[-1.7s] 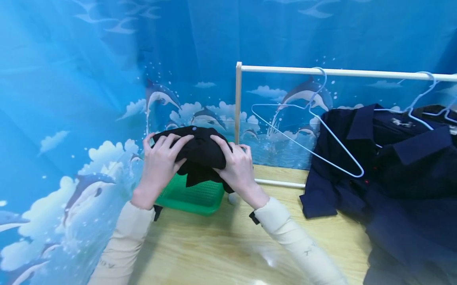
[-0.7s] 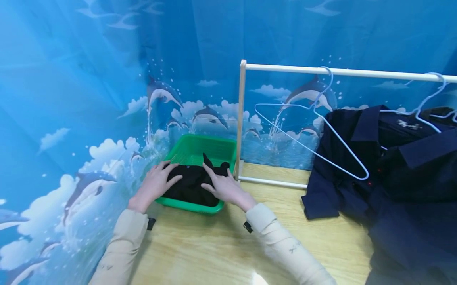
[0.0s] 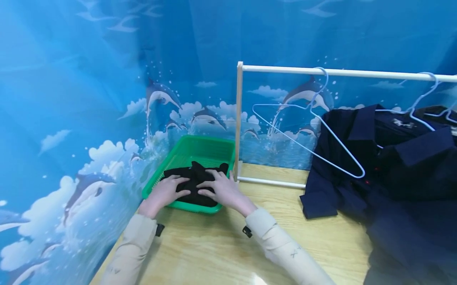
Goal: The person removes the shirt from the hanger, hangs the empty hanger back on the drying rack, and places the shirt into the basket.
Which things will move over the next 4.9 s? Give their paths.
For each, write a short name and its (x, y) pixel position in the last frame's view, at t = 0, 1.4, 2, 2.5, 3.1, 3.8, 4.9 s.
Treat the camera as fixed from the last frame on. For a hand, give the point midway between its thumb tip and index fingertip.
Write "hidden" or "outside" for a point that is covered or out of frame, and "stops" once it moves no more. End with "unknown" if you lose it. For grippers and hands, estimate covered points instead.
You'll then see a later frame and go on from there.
black shirt: (193, 184) (181, 181) stops
navy blue collared shirt: (390, 182) (390, 182) (390, 182) (390, 182) (388, 187) (389, 184) (375, 216)
light blue wire hanger: (410, 116) (410, 116) (410, 116) (410, 116) (404, 118) (413, 120) (374, 182)
left hand: (188, 185) (231, 142) (237, 134) stops
right hand: (197, 189) (322, 151) (399, 135) (456, 135) (442, 145) (449, 149) (410, 213)

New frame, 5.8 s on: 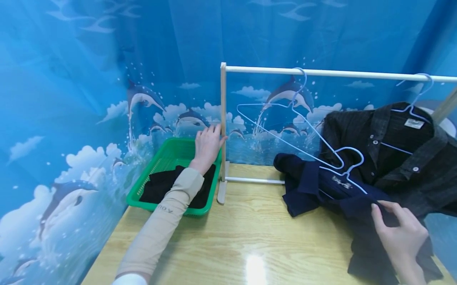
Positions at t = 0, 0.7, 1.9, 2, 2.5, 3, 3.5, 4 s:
navy blue collared shirt: (351, 207) (335, 201) (291, 196) (291, 196) (287, 196) (269, 194) (262, 195) (261, 197)
light blue wire hanger: (346, 178) (317, 174) (281, 172) (282, 171) (283, 167) (265, 151) (261, 150) (258, 155)
left hand: (225, 133) (224, 132) (223, 137) (225, 141) (226, 164) (203, 151) (195, 158) (197, 167)
right hand: (379, 204) (350, 196) (311, 188) (311, 188) (313, 183) (300, 175) (309, 174) (307, 174)

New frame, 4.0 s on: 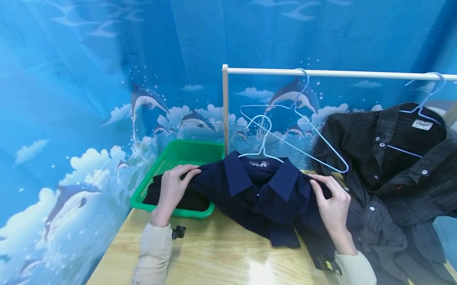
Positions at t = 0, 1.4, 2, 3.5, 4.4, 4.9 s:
navy blue collared shirt: (264, 199) (264, 207) stops
light blue wire hanger: (261, 158) (257, 170) (244, 166) (254, 172) stops
left hand: (199, 169) (228, 175) (209, 168) (219, 174) stops
right hand: (311, 177) (305, 183) (327, 176) (335, 175) (325, 176) (328, 177)

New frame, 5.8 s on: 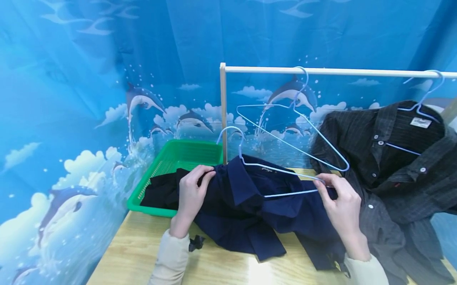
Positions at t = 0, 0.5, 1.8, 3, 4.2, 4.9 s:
light blue wire hanger: (251, 169) (264, 185) (266, 185) (276, 180) (293, 178) (302, 172)
left hand: (216, 171) (230, 179) (229, 179) (220, 176) (201, 169) (201, 170)
right hand: (316, 178) (295, 191) (294, 191) (310, 185) (332, 181) (342, 179)

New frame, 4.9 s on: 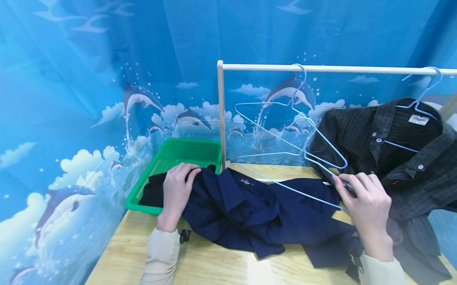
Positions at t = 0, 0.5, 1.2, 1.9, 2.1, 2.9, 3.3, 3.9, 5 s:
light blue wire hanger: (300, 170) (292, 171) (284, 175) (285, 164) (285, 155) (288, 120) (280, 110) (277, 118) (274, 118)
right hand: (340, 177) (330, 178) (319, 180) (319, 169) (318, 163) (322, 132) (311, 122) (304, 128) (273, 148)

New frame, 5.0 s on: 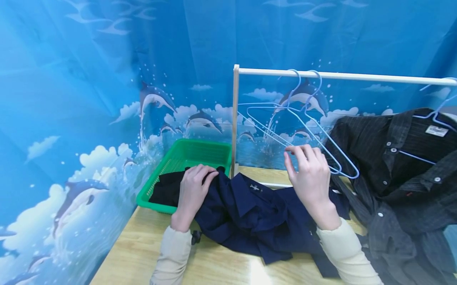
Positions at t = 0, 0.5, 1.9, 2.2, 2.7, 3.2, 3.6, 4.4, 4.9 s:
navy blue collared shirt: (270, 219) (266, 221) (275, 215) (286, 219) (298, 219) (301, 223) (301, 222) (289, 221) (292, 221)
left hand: (216, 172) (219, 174) (246, 186) (263, 196) (281, 224) unknown
right hand: (286, 151) (256, 169) (292, 178) (310, 188) (317, 212) (335, 228) (336, 233) (286, 212) (311, 192)

